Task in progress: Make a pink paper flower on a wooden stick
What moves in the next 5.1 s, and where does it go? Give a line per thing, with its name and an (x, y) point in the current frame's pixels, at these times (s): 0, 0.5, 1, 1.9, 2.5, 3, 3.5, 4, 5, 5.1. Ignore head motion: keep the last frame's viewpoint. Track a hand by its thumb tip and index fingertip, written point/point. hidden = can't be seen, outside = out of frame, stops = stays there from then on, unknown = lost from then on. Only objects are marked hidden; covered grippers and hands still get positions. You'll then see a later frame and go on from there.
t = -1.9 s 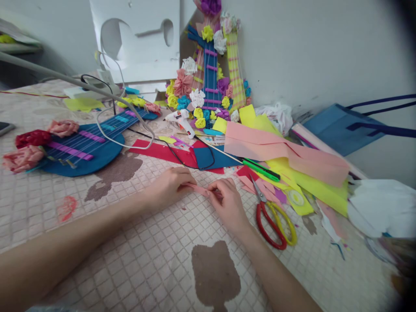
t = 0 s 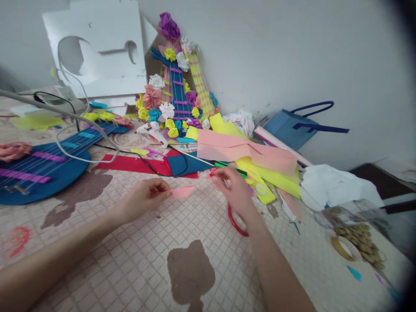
folded pink paper strip: (177, 192) (174, 190) (168, 182) (179, 191) (156, 171) (159, 173) (159, 174) (164, 177) (167, 189) (167, 189)
small white thread spool: (261, 189) (262, 193) (221, 175) (198, 190) (182, 200) (182, 200) (182, 199) (183, 192) (183, 199) (184, 198)
left hand: (173, 193)/(169, 196) (173, 193)/(168, 196) (168, 185)/(163, 190) (176, 196)/(172, 199) (157, 173)/(152, 180) (158, 175)/(154, 182) (159, 176)/(154, 183) (161, 181)/(158, 185) (164, 193)/(167, 194) (164, 193)/(169, 194)
right hand: (217, 180)/(216, 178) (261, 194)/(263, 194) (227, 185)/(227, 182) (176, 193)/(177, 195) (198, 203)/(187, 201) (201, 202)/(186, 200) (195, 203)/(183, 204) (190, 200)/(186, 195) (191, 198)/(186, 200) (191, 197)/(186, 199)

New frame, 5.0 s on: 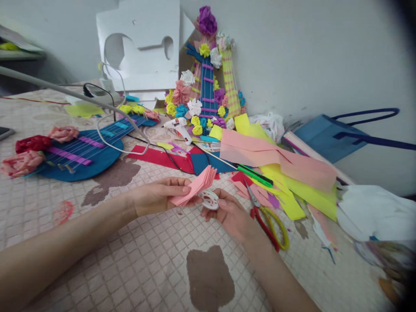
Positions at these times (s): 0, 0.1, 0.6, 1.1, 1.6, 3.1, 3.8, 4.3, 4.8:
folded pink paper strip: (194, 187) (195, 187) (191, 179) (193, 183) (194, 188) (191, 178) (193, 184) stops
small white thread spool: (209, 200) (210, 199) (210, 197) (208, 199) (207, 201) (214, 190) (206, 200) stops
left hand: (192, 192)/(194, 192) (192, 192)/(195, 192) (188, 185)/(197, 184) (190, 188)/(197, 187) (190, 194)/(194, 195) (190, 182)/(192, 184) (188, 189)/(194, 189) (188, 189)/(193, 188) (190, 192)/(194, 193)
right hand: (218, 201)/(211, 202) (219, 200)/(212, 201) (217, 199)/(211, 198) (216, 201)/(208, 202) (212, 202)/(205, 201) (225, 193)/(218, 193) (215, 201)/(207, 199) (216, 204)/(206, 202) (214, 205)/(207, 207)

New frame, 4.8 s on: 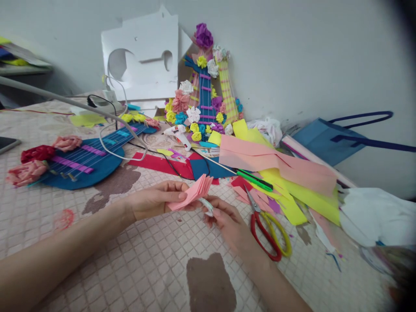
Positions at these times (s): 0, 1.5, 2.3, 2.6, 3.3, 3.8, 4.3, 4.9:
small white thread spool: (205, 206) (224, 187) (211, 201) stops
green utility knife: (254, 180) (254, 180) (254, 180) (254, 180) (254, 180) (254, 180) (253, 179) (263, 178)
left hand: (188, 198)/(193, 199) (194, 200)/(188, 203) (192, 191)/(181, 198) (190, 189)/(181, 194) (191, 192)/(181, 198) (188, 192)/(179, 196) (190, 193)/(181, 197) (187, 193)/(181, 195)
right hand: (213, 211)/(206, 213) (224, 198)/(218, 198) (216, 208)/(213, 198) (242, 200)/(241, 202) (214, 210)/(210, 207) (214, 210)/(211, 207) (255, 182)/(252, 178) (267, 185)/(269, 184)

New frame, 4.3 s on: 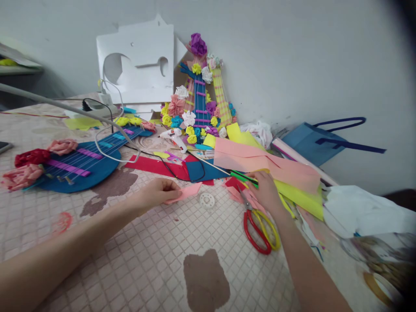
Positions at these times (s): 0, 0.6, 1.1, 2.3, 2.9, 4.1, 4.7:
folded pink paper strip: (185, 192) (184, 189) (181, 190) (167, 188) (166, 192) hidden hidden
green utility knife: (246, 179) (254, 178) (201, 190) (171, 188) (165, 185) (168, 197) (166, 194)
left hand: (187, 193)/(178, 198) (183, 193)/(178, 196) (181, 193)/(177, 192) (170, 189)/(166, 173) (172, 193)/(162, 174) (165, 194)/(158, 167) (163, 195)/(161, 170)
right hand: (247, 182)/(245, 179) (258, 185)/(260, 184) (204, 193)/(203, 194) (179, 193)/(175, 193) (175, 192)/(175, 191) (174, 212)/(172, 190) (172, 205)/(169, 188)

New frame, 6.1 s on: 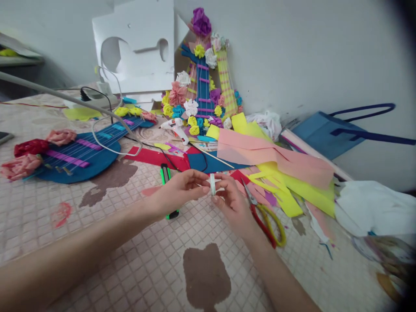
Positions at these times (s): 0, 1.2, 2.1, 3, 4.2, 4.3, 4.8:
small white thread spool: (213, 184) (213, 203) (214, 200) (212, 204) (215, 199) stops
left hand: (211, 190)/(210, 182) (213, 204)/(209, 206) (211, 203)/(210, 207) (211, 206)/(209, 212) (210, 204)/(212, 205) stops
right hand: (214, 195)/(213, 192) (222, 194)/(217, 191) (220, 201)/(213, 200) (218, 205)/(211, 202) (220, 198)/(214, 202) stops

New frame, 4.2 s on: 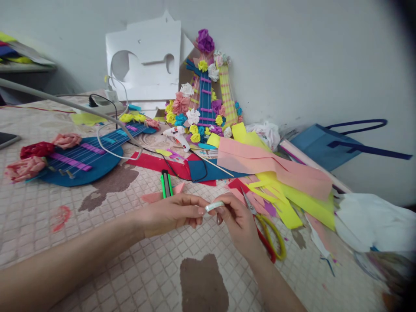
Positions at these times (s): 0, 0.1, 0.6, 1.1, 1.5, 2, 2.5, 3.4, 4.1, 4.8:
right hand: (219, 206)/(213, 210) (218, 208)/(211, 210) (218, 208)/(213, 208) (220, 205)/(216, 207) (217, 209)/(213, 200) (219, 207)/(214, 206) (217, 212)/(207, 207) (216, 212)/(208, 206) (216, 211)/(211, 212) (216, 208)/(213, 210)

